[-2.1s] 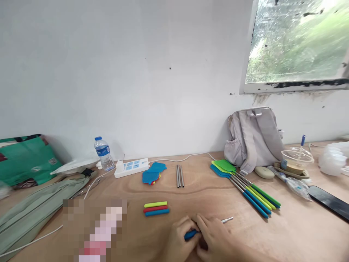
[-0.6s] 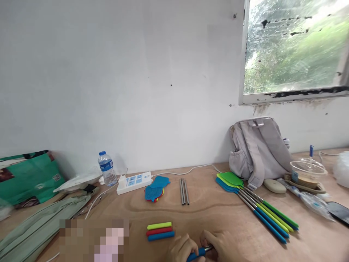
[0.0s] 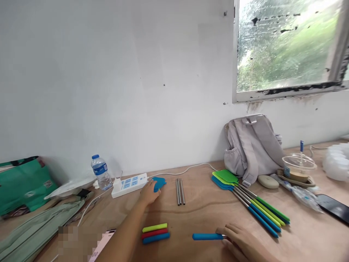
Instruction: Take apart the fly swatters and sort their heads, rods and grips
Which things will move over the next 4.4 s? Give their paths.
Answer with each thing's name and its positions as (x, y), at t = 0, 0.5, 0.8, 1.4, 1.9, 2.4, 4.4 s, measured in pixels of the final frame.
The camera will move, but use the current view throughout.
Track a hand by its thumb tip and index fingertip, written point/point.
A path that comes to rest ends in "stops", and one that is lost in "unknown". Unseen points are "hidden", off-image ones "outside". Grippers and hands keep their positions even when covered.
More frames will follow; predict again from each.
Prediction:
blue swatter grip: (207, 237) (221, 233) (240, 215) (244, 207) (239, 206) (252, 225) (274, 216)
metal rod: (226, 237) (231, 225) (232, 213) (221, 218) (221, 225) (223, 232) (245, 197)
blue swatter head: (159, 183) (160, 181) (175, 199) (199, 239) (191, 245) (189, 246) (217, 181)
left hand: (159, 192)/(157, 184) (157, 183)/(162, 181) (169, 181)/(171, 177) (206, 242)/(205, 233) (211, 255)/(208, 245) (218, 258)/(205, 234) unknown
right hand: (224, 242)/(214, 239) (230, 232)/(227, 231) (234, 217)/(234, 216) (236, 208)/(235, 211) (232, 212)/(233, 212) (236, 217)/(240, 227) (272, 220)/(265, 215)

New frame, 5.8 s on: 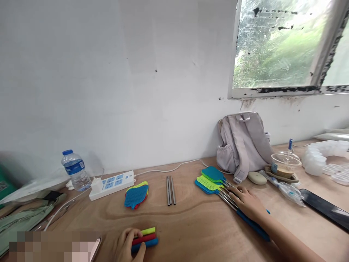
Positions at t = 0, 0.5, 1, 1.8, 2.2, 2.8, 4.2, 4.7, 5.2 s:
blue swatter grip: (263, 208) (271, 213) (265, 209) stops
blue swatter grip: (145, 245) (145, 245) (145, 245) (146, 249) outside outside hidden outside outside
metal rod: (173, 190) (173, 190) (173, 190) (177, 193) (191, 233) (205, 242) (204, 250) (216, 235) (224, 239)
right hand: (230, 195)/(227, 189) (232, 197)/(233, 187) (228, 199)/(221, 189) (182, 205)/(179, 210) (192, 253)/(183, 253) (195, 252)/(190, 252) outside outside (223, 235)/(217, 227)

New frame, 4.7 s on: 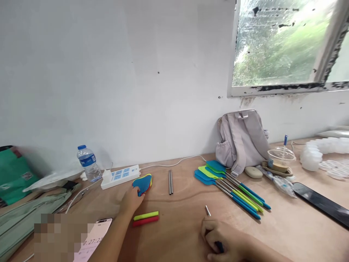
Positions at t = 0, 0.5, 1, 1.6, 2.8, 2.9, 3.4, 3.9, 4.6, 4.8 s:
blue swatter grip: (219, 247) (233, 248) (233, 228) (233, 199) hidden hidden (223, 224) (248, 202) (247, 207) (247, 207)
metal rod: (210, 216) (218, 222) (216, 211) (196, 192) (193, 206) (191, 206) (200, 212) (229, 187) (226, 188) (226, 188)
blue swatter head: (142, 183) (144, 184) (149, 170) (163, 184) (163, 194) (162, 194) (168, 200) (214, 170) stops
left hand: (142, 193)/(141, 192) (142, 196)/(143, 188) (149, 180)/(148, 181) (173, 187)/(170, 185) (181, 198)/(175, 199) (179, 199)/(173, 200) (163, 215)/(161, 209) (140, 223)/(147, 214) (149, 224)/(156, 211) (146, 225)/(155, 215)
right hand: (210, 261)/(219, 254) (217, 219)/(212, 212) (218, 211)/(220, 218) (190, 191)/(184, 189) (187, 206)/(190, 206) (186, 208)/(189, 209) (219, 221)/(210, 216) (239, 192)/(234, 191) (175, 193)/(170, 190) (176, 195)/(172, 193)

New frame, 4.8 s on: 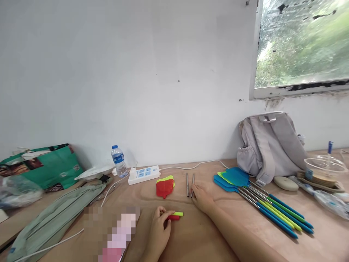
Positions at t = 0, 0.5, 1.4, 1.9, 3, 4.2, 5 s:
red swatter grip: (171, 217) (173, 222) (207, 229) (208, 232) (220, 255) (227, 235) (230, 239)
metal rod: (193, 185) (217, 224) (226, 232) (226, 232) (253, 253) (251, 230) hidden
left hand: (168, 220)/(175, 212) (170, 223)/(176, 220) (204, 228)/(210, 223) (205, 231)/(211, 223) (225, 250)/(218, 243) (159, 206)/(164, 202) (159, 200)/(158, 205)
right hand: (195, 196)/(190, 195) (212, 233)/(209, 234) (222, 225)/(217, 224) (224, 228)/(218, 224) (222, 254)/(218, 244) (237, 233)/(226, 228) (237, 231)/(226, 232)

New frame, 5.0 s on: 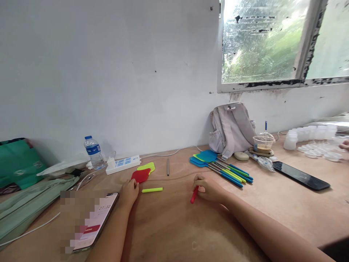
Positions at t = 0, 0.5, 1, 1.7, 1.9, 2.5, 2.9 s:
red swatter grip: (195, 194) (196, 195) (205, 177) (204, 173) (200, 176) (195, 180) (201, 181)
metal rod: hidden hidden (193, 174) (182, 170) (177, 176) (174, 179) (180, 181)
red swatter head: (141, 175) (141, 175) (137, 168) (143, 174) (148, 175) (145, 178) (148, 179)
left hand: (138, 183)/(137, 188) (136, 182)/(137, 179) (126, 176)/(125, 173) (153, 176)/(153, 174) (159, 177)/(158, 175) (160, 181)/(158, 178) (166, 181)/(163, 180)
right hand: (203, 191)/(194, 194) (203, 192)/(195, 193) (201, 179)/(200, 180) (207, 169)/(203, 172) (205, 174)/(201, 178) (198, 178)/(197, 179) (198, 186)/(198, 182)

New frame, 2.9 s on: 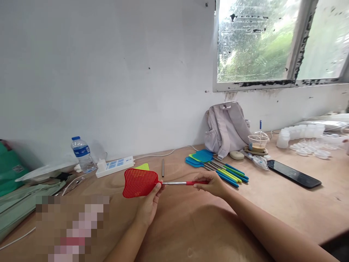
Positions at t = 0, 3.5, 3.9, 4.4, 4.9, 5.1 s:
red swatter grip: (196, 183) hidden (198, 185) (231, 165) (234, 169) (234, 169)
metal rod: (174, 183) hidden (190, 189) (220, 159) stops
red swatter head: (140, 183) hidden hidden (207, 151) stops
lime green swatter grip: (145, 193) (145, 193) (145, 193) (147, 195) (149, 198) (150, 193)

